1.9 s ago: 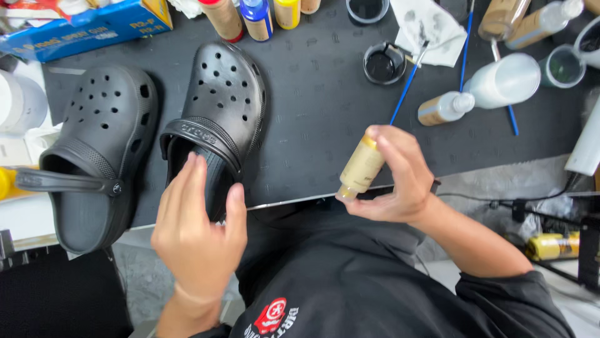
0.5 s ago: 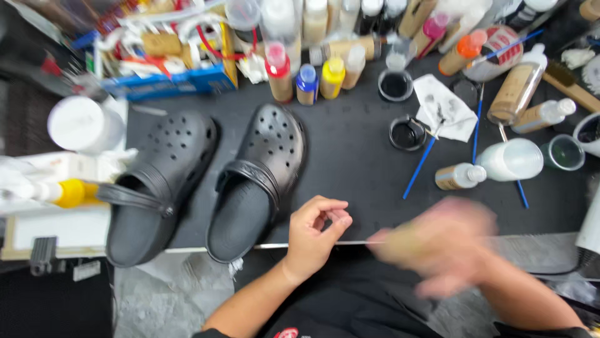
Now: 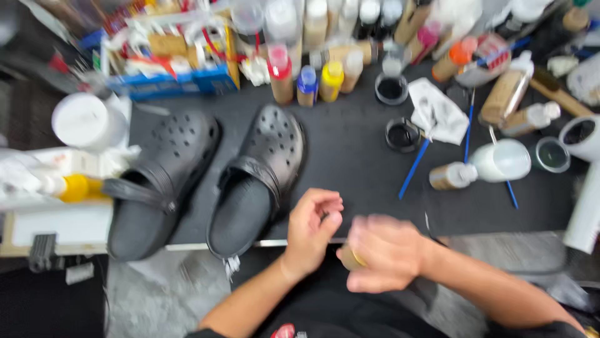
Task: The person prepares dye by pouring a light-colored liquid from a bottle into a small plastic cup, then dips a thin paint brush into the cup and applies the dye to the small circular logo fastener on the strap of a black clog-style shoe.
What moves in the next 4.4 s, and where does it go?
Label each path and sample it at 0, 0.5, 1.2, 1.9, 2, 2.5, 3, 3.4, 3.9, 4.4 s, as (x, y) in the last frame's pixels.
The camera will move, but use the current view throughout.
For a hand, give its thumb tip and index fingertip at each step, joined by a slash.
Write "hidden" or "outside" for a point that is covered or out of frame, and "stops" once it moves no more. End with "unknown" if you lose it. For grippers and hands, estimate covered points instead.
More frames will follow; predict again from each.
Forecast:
small gold dye bottle with flip cap: (354, 255) (381, 205) (469, 188) (383, 174) (442, 290) (359, 188) (382, 188) (386, 191) (376, 187) (396, 183)
left hand: (341, 215)/(341, 196) (322, 215)/(329, 173) (324, 204)/(329, 172) (337, 200)/(335, 172) (342, 212)/(340, 183) (356, 214)/(349, 183) (346, 206)/(337, 177) (342, 209)/(338, 186) (339, 211)/(336, 190) (356, 215)/(349, 189)
right hand: (364, 223)/(420, 187) (354, 209)/(410, 167) (388, 214)/(412, 172) (383, 178)/(377, 163) (374, 176)/(375, 150) (359, 223)/(372, 162) (367, 192)/(374, 164) (367, 200)/(379, 174) (371, 208)/(379, 177) (413, 180)/(411, 158)

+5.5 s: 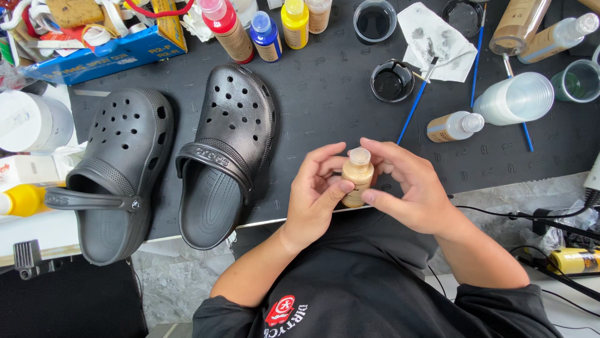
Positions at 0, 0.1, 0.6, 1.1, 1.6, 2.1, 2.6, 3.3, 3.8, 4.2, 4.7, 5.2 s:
small gold dye bottle with flip cap: (357, 178) (358, 179) (373, 157) (353, 146) (363, 158) (354, 161) (374, 188) (388, 220) (350, 185) (351, 188) (345, 178) (335, 175)
left hand: (351, 184)/(344, 145) (352, 185)/(340, 144) (322, 186)/(309, 155) (321, 188)/(314, 162) (319, 189)/(314, 163) (347, 189)/(329, 151) (358, 220)/(337, 185) (334, 189)/(330, 172) (357, 208)/(353, 164) (363, 200)/(347, 167) (357, 189)/(342, 157) (350, 187)/(334, 154)
right hand: (365, 193)/(361, 145) (361, 195)/(359, 146) (362, 164)/(378, 139) (359, 163)/(368, 148) (359, 164)/(378, 144) (359, 182)/(379, 136) (360, 215)/(417, 138) (380, 217)/(381, 151) (356, 220)/(380, 151) (367, 193)/(373, 170) (365, 190)/(368, 176) (357, 186)/(357, 175)

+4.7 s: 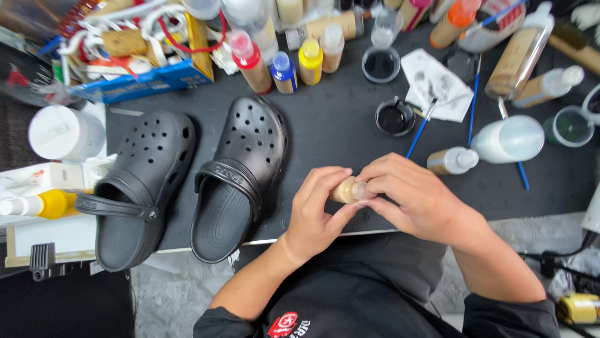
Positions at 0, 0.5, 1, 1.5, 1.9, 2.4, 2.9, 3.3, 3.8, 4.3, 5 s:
small gold dye bottle with flip cap: (348, 191) (339, 187) (341, 189) (344, 196) (340, 189) (339, 194) (337, 192) (334, 194) (333, 194) (327, 190) (333, 188)
left hand: (359, 202)/(346, 171) (353, 200)/(339, 169) (355, 206)/(346, 169) (356, 217)/(354, 177) (354, 206)/(337, 168) (358, 212)/(339, 170) (353, 209)/(346, 182) (336, 202)/(345, 182) (348, 207)/(345, 181) (350, 199)/(329, 167) (350, 195)/(329, 168)
right hand: (366, 203)/(368, 189) (358, 198)/(358, 187) (356, 202)/(355, 186) (352, 207)/(363, 193) (359, 194)/(365, 188) (360, 193)/(373, 180) (360, 190)/(363, 179) (354, 186)/(356, 170) (366, 197)/(360, 185) (360, 190)/(356, 181) (359, 185)/(357, 183)

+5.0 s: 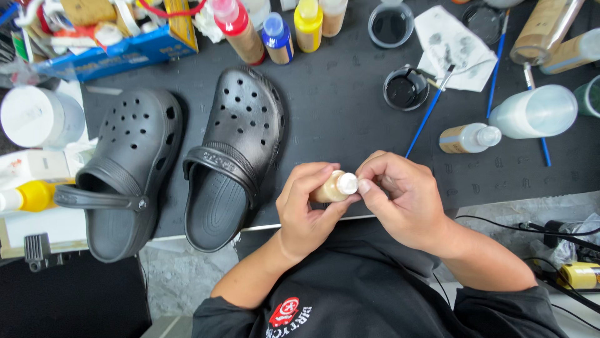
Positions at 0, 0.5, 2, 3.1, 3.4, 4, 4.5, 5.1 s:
small gold dye bottle with flip cap: (334, 187) (337, 191) (315, 196) (328, 195) (329, 206) (330, 184) (311, 197) (320, 174)
clear plastic seal wrapper: hidden hidden hidden hidden hidden (346, 177) (344, 182) (372, 160)
left hand: (353, 193)/(329, 166) (353, 203)/(340, 168) (303, 178)/(321, 165) (342, 201)/(342, 184) (346, 224)/(339, 189) (326, 185)/(336, 173) (311, 195)/(318, 167) (340, 179)/(327, 157)
right hand: (363, 182)/(361, 181) (361, 181)/(361, 184) (358, 165)/(361, 165) (353, 184)/(362, 184) (351, 195)/(354, 193) (353, 183)/(351, 185) (358, 182)/(361, 189) (389, 156)/(390, 154)

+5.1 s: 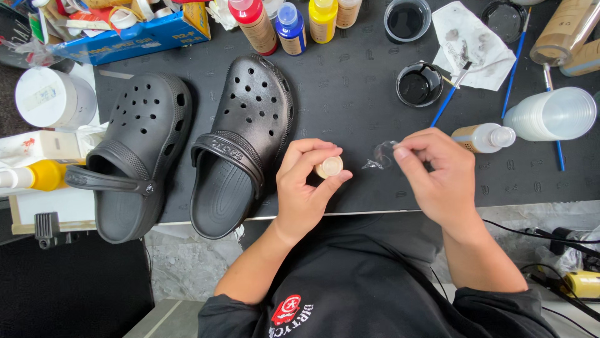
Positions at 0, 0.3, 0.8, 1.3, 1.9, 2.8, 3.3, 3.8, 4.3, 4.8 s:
small gold dye bottle with flip cap: (328, 167) (311, 179) (311, 179) (311, 179) (311, 179) (311, 179) (311, 179) (311, 179) (320, 154) (321, 180)
small clear plastic cup: (569, 114) (569, 114) (569, 114) (569, 114) (569, 114) (569, 114) (550, 128) outside (369, 152) (370, 148)
clear plastic seal wrapper: (381, 156) (358, 172) hidden hidden hidden hidden hidden hidden hidden hidden
left hand: (347, 174)/(335, 151) (340, 183)/(313, 149) (303, 241)/(301, 228) (197, 157)/(192, 153) (199, 206)/(193, 207) (364, 181)/(359, 150) (341, 172)/(333, 144) (339, 169)/(330, 144) (334, 171)/(318, 141) (328, 193)/(321, 153)
right hand: (399, 153)/(400, 151) (370, 181)/(368, 173) (307, 237)/(304, 233) (320, 248)/(318, 238) (335, 187)/(343, 160) (405, 195)/(438, 173) (513, 145)/(589, 98) (571, 150)/outside (357, 170)/(377, 128) (348, 186)/(339, 154)

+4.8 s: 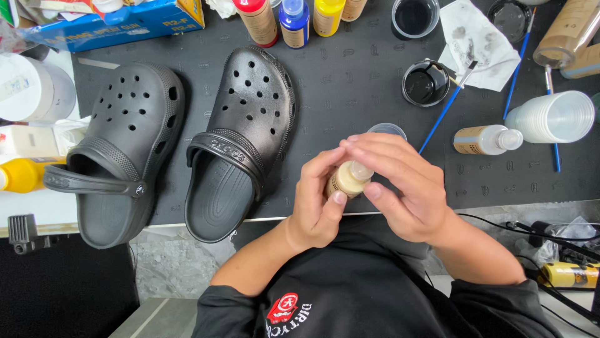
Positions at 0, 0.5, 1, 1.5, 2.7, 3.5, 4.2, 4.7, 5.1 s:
small gold dye bottle with flip cap: (348, 179) (361, 220) (368, 234) (399, 221) (365, 152) (348, 152) (346, 153) (339, 155) (335, 159)
small clear plastic cup: (386, 137) (386, 137) (386, 137) (386, 137) (360, 161) (358, 162) stops
left hand: (342, 190)/(336, 148) (357, 218)/(343, 176) (357, 231)/(341, 191) (384, 221)/(366, 173) (358, 177)/(349, 141) (358, 176)/(345, 142) (356, 175)/(343, 144) stops
right hand: (367, 184)/(360, 150) (378, 210)/(371, 171) (390, 200)/(357, 192) (371, 210)/(386, 182) (413, 149)/(397, 136) (407, 138)/(388, 138) (408, 143)/(386, 142) (405, 139)/(383, 143) (405, 138)/(380, 144)

